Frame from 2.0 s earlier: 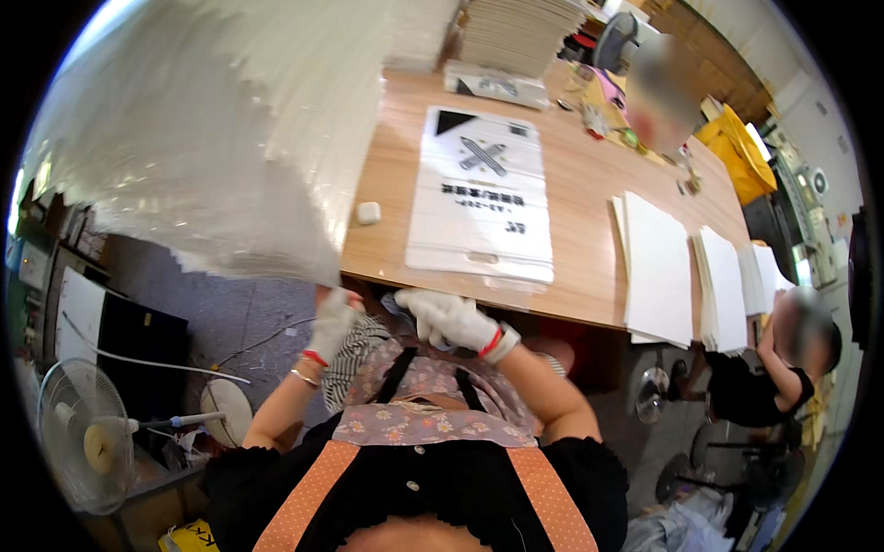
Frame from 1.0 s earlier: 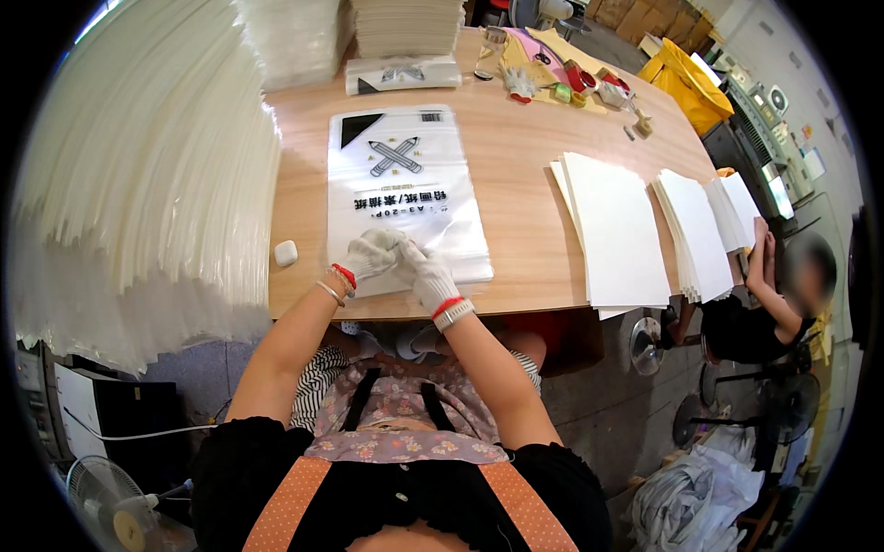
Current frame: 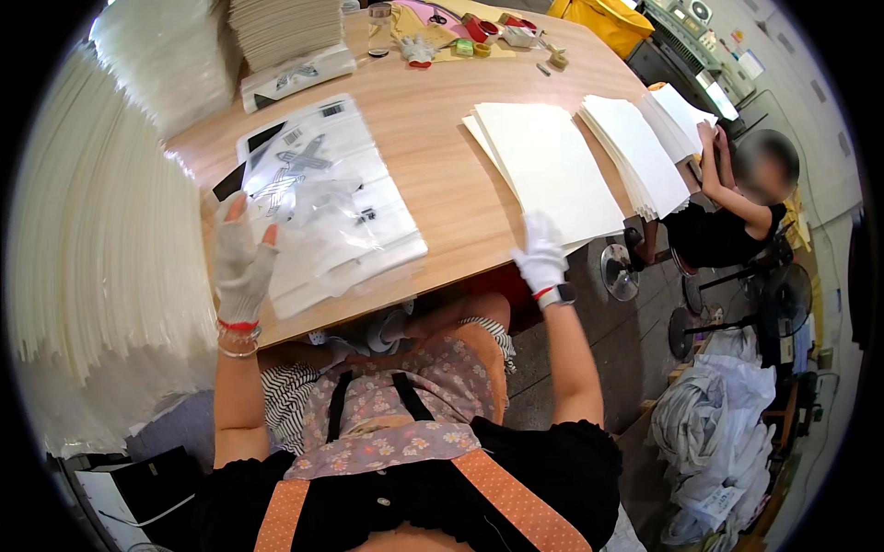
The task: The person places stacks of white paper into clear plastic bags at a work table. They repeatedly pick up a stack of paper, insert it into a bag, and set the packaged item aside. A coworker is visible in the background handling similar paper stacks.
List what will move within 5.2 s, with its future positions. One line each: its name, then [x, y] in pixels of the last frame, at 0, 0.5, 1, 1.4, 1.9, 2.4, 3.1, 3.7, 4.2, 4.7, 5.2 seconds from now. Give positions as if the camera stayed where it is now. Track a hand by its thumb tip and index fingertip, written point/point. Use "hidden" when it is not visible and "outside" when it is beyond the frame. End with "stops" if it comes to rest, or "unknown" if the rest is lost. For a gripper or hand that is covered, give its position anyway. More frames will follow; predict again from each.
clear printed plastic bag: [311, 214] [311, 214] [311, 214] [311, 214] [273, 204] [331, 198] [372, 318] [342, 258] hidden hidden hidden
stack of white paper: [550, 168] [553, 162] [486, 278] [476, 277] [389, 258] [360, 295] [359, 326] [330, 280] hidden hidden hidden
left hand: [269, 227]/[246, 196] [391, 295]/[395, 283] [432, 314]/[439, 289] [417, 318]/[416, 280] [334, 191]/[341, 168] [352, 287]/[352, 274] [333, 429]/[331, 419] [327, 360]/[317, 362] unknown
right hand: [507, 251]/[520, 218] [551, 214]/[557, 213] [531, 298]/[526, 292] [466, 302]/[467, 287] [469, 303]/[461, 283] [420, 244]/[432, 217] [460, 390]/[458, 362] [411, 323]/[400, 316] unknown

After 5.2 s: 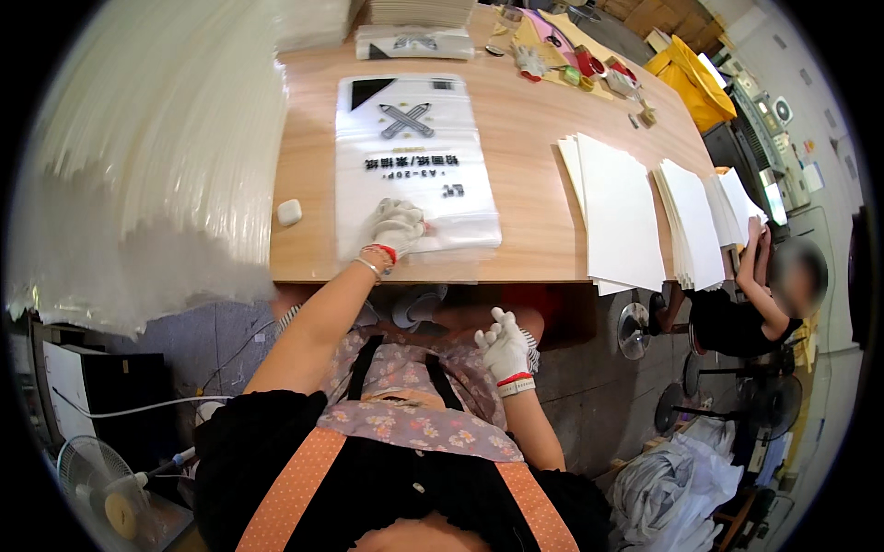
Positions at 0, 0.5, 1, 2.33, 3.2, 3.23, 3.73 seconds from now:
clear printed plastic bag: [413, 161] [420, 153] [426, 152] [419, 155] [398, 147] [412, 158] [424, 172]
stack of white paper: [622, 210] [622, 210] [622, 210] [525, 278] [465, 220] [478, 245] [432, 257]
left hand: [424, 225]/[416, 223] [401, 174]/[400, 179] [432, 128]/[431, 115] [494, 300]/[494, 279] [459, 159]/[465, 142] [492, 196]/[497, 175] [391, 242]/[399, 222]
right hand: [510, 309]/[497, 309] [421, 199]/[421, 198] [412, 182]/[411, 165] [560, 323]/[552, 316] [512, 290]/[514, 274] [509, 282]/[511, 267] [493, 232]/[503, 227]

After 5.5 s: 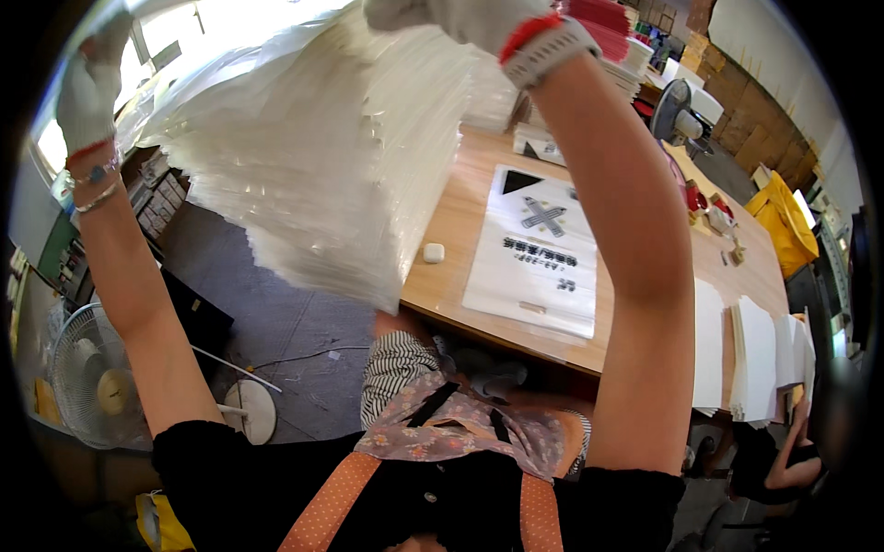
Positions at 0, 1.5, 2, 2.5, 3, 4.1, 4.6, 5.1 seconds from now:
clear printed plastic bag: [535, 248] [534, 238] [540, 240] [541, 241] [524, 261] [524, 261] [524, 254] [541, 267]
stack of white paper: [706, 342] [706, 342] [706, 342] [706, 342] [706, 342] [643, 341] [621, 286] [537, 287]
right hand: outside [494, 357]/[488, 353] [523, 283]/[516, 283] [505, 281]/[513, 267] [641, 391]/[665, 366] [580, 388]/[579, 379] [610, 391]/[615, 379] [583, 332]/[601, 329]

